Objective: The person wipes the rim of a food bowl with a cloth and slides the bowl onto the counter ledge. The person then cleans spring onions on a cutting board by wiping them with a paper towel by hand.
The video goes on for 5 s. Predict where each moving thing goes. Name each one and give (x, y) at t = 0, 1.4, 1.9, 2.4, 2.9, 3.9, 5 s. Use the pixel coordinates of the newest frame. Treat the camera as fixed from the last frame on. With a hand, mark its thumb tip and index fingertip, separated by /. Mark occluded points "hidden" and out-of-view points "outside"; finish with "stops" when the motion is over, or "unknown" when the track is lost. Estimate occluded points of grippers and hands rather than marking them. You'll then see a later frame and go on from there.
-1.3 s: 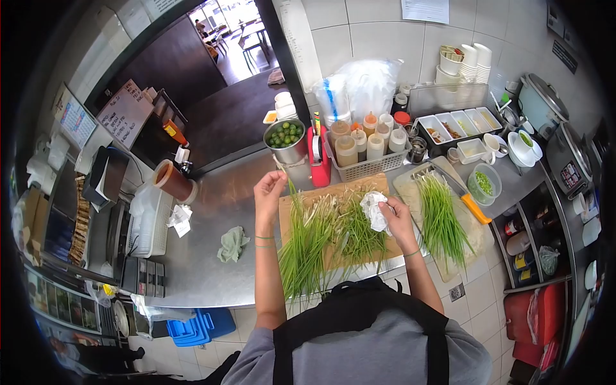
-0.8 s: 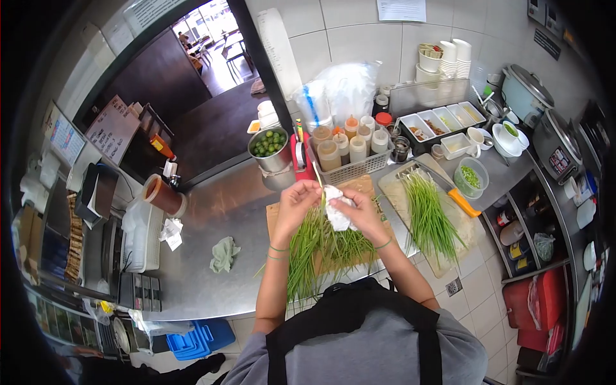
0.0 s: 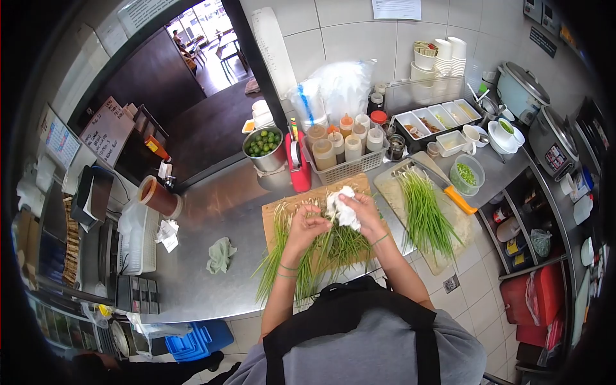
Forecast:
white paper towel: (342, 208) (339, 223) (346, 204) (332, 219) (341, 208) (345, 226) (319, 227)
spring onion stalk: (325, 223) (320, 223) (317, 241) (311, 233) (309, 221) (269, 205) (289, 212)
left hand: (329, 223)/(319, 210) (322, 221)/(313, 209) (315, 244)/(311, 233) (310, 233)/(311, 226) (306, 223)/(310, 218) (261, 203)/(260, 199) (279, 210)/(279, 207)
right hand: (341, 196)/(338, 198) (330, 218)/(328, 217) (342, 198)/(342, 197) (328, 215)/(329, 220) (340, 201)/(339, 205) (340, 229)/(347, 226) (317, 233)/(321, 227)

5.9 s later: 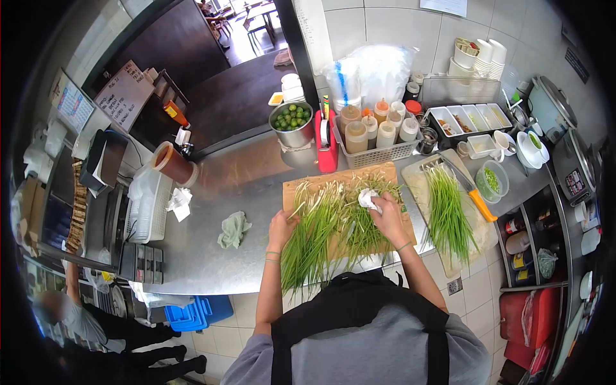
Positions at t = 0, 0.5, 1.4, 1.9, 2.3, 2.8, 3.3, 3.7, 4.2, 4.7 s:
white paper towel: (369, 200) (377, 198) (365, 214) (359, 213) (377, 203) (382, 200) (375, 212) (364, 219) (372, 211) (368, 204)
spring onion stalk: (291, 218) (293, 222) (282, 217) (324, 214) (327, 215) (310, 229) (319, 219) (326, 215) (322, 212) (325, 210)
spring onion stalk: hidden (298, 231) (295, 212) (341, 214) (345, 217) (325, 232) (335, 222) (343, 215) (337, 209) (343, 207)
left hand: (297, 221)/(295, 217) (304, 223)/(299, 221) (295, 218)/(294, 217) (340, 215)/(339, 213) (340, 221)/(338, 220) (324, 233)/(323, 232) (334, 220)/(333, 219) (341, 216)/(341, 215) (335, 210)/(335, 209) (338, 210)/(338, 207)
right hand: (373, 210)/(372, 200) (377, 207)/(380, 200) (363, 207)/(361, 211) (353, 205)/(351, 206) (374, 192)/(371, 191) (377, 198)/(379, 201) (373, 210)/(375, 204) (357, 215)/(357, 214) (373, 210)/(373, 206) (382, 213)/(372, 201)

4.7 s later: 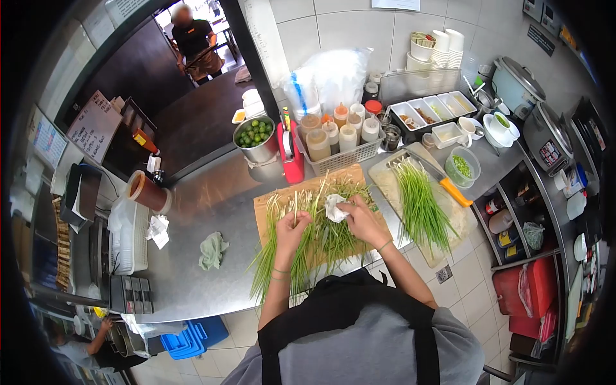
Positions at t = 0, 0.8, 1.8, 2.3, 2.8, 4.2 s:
white paper towel: (336, 208) (331, 221) stops
spring onion stalk: (295, 219) (310, 226) stops
spring onion stalk: (312, 215) (321, 224) (325, 220) stops
left hand: (307, 218)/(307, 215) (323, 226)/(321, 224) stops
right hand: (352, 215)/(340, 205) (330, 216)/(333, 207) (331, 217)/(332, 199) (335, 219)/(334, 216) (331, 220)/(330, 219) (333, 216)/(335, 209)

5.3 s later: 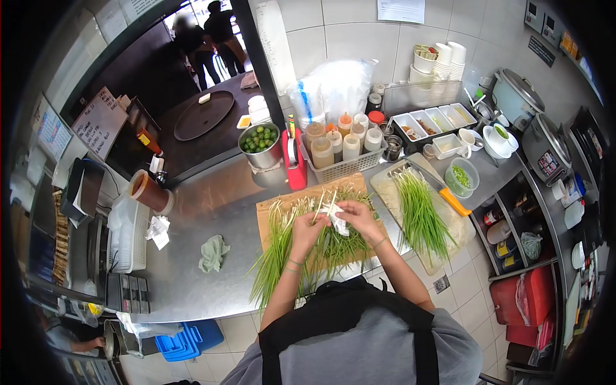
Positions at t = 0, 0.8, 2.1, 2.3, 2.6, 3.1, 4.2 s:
white paper towel: (336, 218) (334, 215) (333, 219) (326, 227) (328, 225) (322, 223) (333, 221)
spring onion stalk: (314, 220) (316, 228) (303, 211) (306, 206) (305, 203) (285, 197) (218, 197)
spring onion stalk: (328, 218) (328, 226) (315, 212) (319, 207) (320, 203) (300, 192) (220, 193)
left hand: (326, 219)/(326, 218) (326, 229)/(325, 228) (313, 211)/(311, 211) (317, 206)/(316, 205) (318, 202)/(314, 201) (301, 194)/(300, 193) (207, 189)/(212, 190)
right hand: (337, 214)/(335, 206) (340, 205)/(338, 205) (336, 209)/(336, 207) (323, 213)/(325, 210) (320, 210)/(324, 206) (312, 212)/(320, 206) (332, 220)/(338, 218)

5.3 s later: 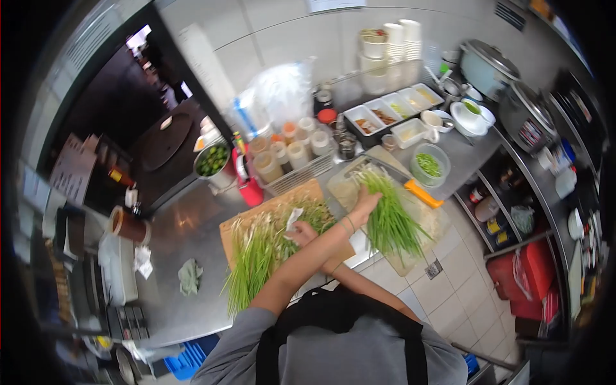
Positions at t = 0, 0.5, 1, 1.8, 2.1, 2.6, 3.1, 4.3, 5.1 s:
white paper towel: (294, 219) (285, 223) (286, 228) (301, 234) (303, 238) (295, 236) (297, 233) (298, 233) (285, 245)
spring onion stalk: hidden hidden hidden hidden hidden hidden hidden (236, 257) (270, 230)
left hand: (378, 192)/(365, 184) (281, 230)/(278, 221) (274, 229)/(273, 227) (234, 248)/(231, 246) (230, 245)/(228, 246) (281, 251)/(279, 245) (260, 251)/(249, 234) (236, 261)/(232, 260) (268, 235)/(267, 232)
right hand: (290, 239)/(288, 230) (294, 220)/(289, 216) (296, 225)/(294, 217) (299, 215)/(313, 219) (303, 211)/(314, 218) (297, 216)/(299, 218) (291, 227)/(292, 220) (295, 229)/(295, 219) (283, 231)/(281, 225)

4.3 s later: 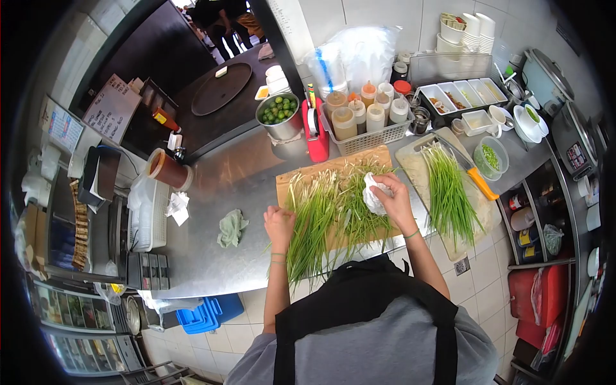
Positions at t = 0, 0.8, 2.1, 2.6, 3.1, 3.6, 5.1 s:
white paper towel: (375, 194) (363, 203) (361, 201) (371, 178) (371, 187) (351, 194) (363, 208)
spring onion stalk: (293, 212) (350, 186) (342, 206) (333, 211) (337, 214) (338, 216) (345, 208)
left hand: (292, 216)/(288, 215) (345, 191)/(345, 187) (340, 205)/(338, 206) (326, 217)/(325, 218) (333, 219)/(332, 220) (335, 220)/(333, 221) (342, 207)/(346, 206)
right hand: (373, 190)/(374, 180) (365, 188)/(362, 183) (353, 204)/(346, 194) (373, 180)/(369, 173) (359, 193)/(355, 190) (357, 201)/(350, 196) (352, 197)/(353, 195)

